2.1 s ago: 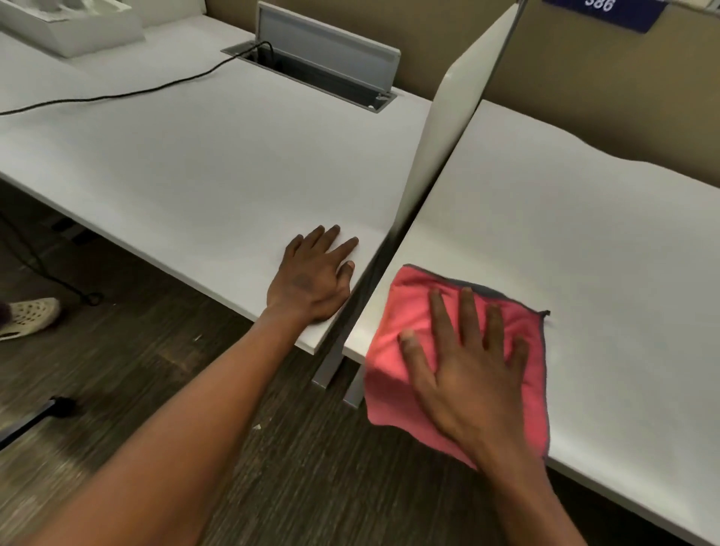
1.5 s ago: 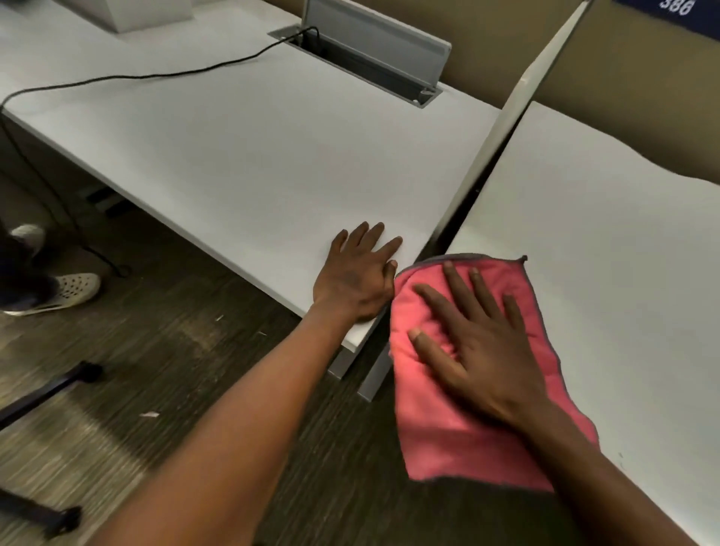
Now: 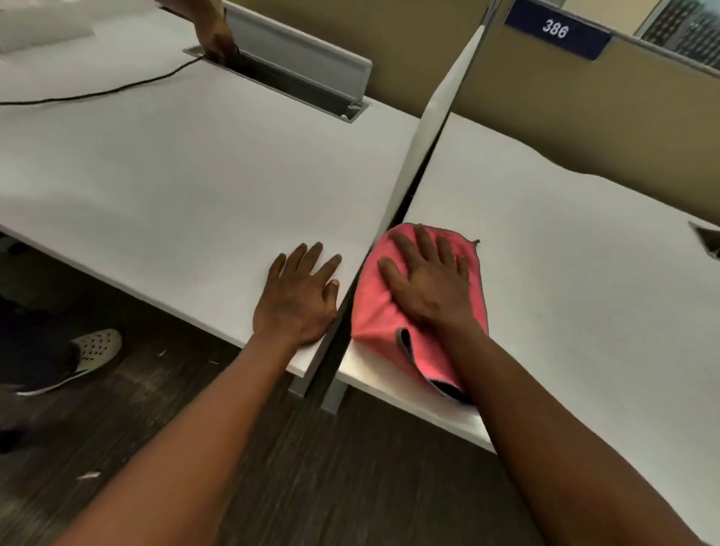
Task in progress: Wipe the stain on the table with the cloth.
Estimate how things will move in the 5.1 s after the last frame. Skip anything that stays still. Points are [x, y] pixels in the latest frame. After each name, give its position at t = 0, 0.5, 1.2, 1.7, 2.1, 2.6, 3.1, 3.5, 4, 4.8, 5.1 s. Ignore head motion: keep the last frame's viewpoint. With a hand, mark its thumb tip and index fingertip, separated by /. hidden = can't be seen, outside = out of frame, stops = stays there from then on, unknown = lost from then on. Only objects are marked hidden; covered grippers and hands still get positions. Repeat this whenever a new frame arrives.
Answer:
pink cloth with gray trim: [420, 306] [438, 349] [511, 385] [437, 335] [549, 398] [468, 381] [460, 310] [460, 361] [420, 342] [392, 374] [380, 368]
left hand: [333, 280]/[335, 252] [333, 280]/[336, 252] [336, 281]/[337, 251] [333, 282]/[335, 252] [334, 281]/[336, 251] [337, 283]/[339, 252] [336, 281]/[337, 251] [334, 279]/[336, 250] [334, 279]/[336, 252] [319, 270]/[326, 253] [319, 273]/[323, 260]
right hand: [387, 263]/[397, 234] [403, 301]/[417, 259] [477, 352]/[487, 301] [384, 296]/[406, 254] [515, 365]/[531, 321] [416, 345]/[434, 293] [414, 270]/[437, 241] [415, 337]/[424, 282] [353, 304]/[386, 259] [326, 366]/[358, 323] [327, 370]/[340, 334]

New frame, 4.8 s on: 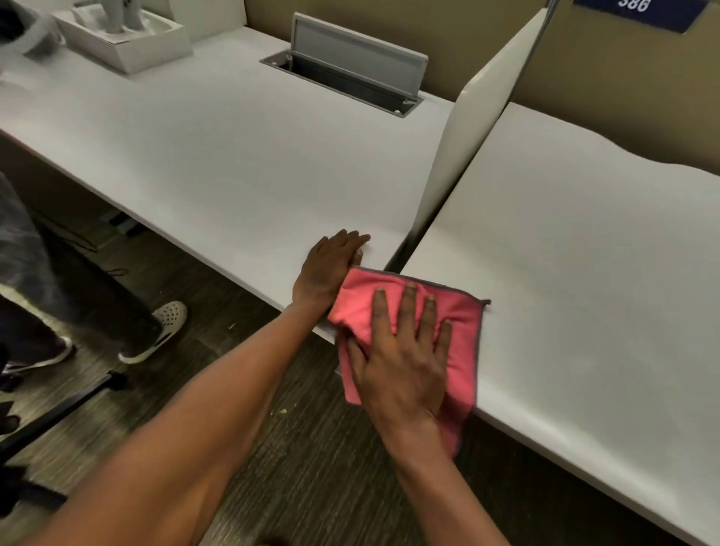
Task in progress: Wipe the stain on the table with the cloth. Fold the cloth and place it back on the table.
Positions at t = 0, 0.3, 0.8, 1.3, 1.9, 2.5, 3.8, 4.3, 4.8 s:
pink cloth with gray trim: [411, 349] [400, 342] [422, 321] [416, 315] [409, 356] [533, 412] [666, 370] outside [648, 345]
left hand: [355, 252]/[363, 238] [355, 255]/[361, 244] [353, 254]/[360, 244] [356, 256]/[361, 244] [358, 254]/[364, 246] [369, 315]/[373, 296] outside outside [548, 368]/[552, 355]
right hand: [350, 334]/[384, 300] [351, 338]/[366, 308] [398, 260]/[397, 263] [362, 306]/[353, 299] [354, 313]/[353, 311] [481, 411]/[455, 383] outside/[678, 253] outside [684, 453]/[691, 444]

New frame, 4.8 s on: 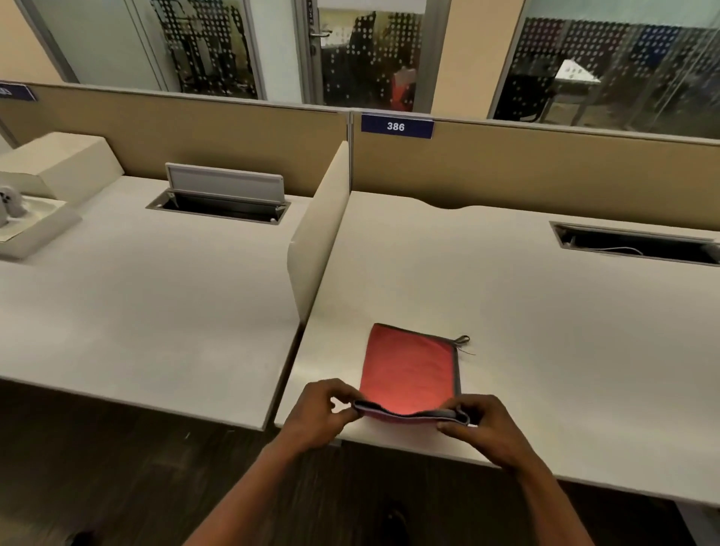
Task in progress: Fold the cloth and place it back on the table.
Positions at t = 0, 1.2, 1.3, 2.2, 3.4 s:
pink cloth with gray trim: [411, 375] [415, 355] [416, 354] [423, 284] [386, 213]
left hand: [367, 408]/[368, 399] [371, 365]/[369, 347] [367, 364]/[367, 342] [372, 279]/[372, 276] [357, 201]/[351, 188]
right hand: [438, 426]/[439, 420] [442, 399]/[437, 383] [444, 395]/[438, 382] [449, 250]/[446, 243] [412, 208]/[410, 198]

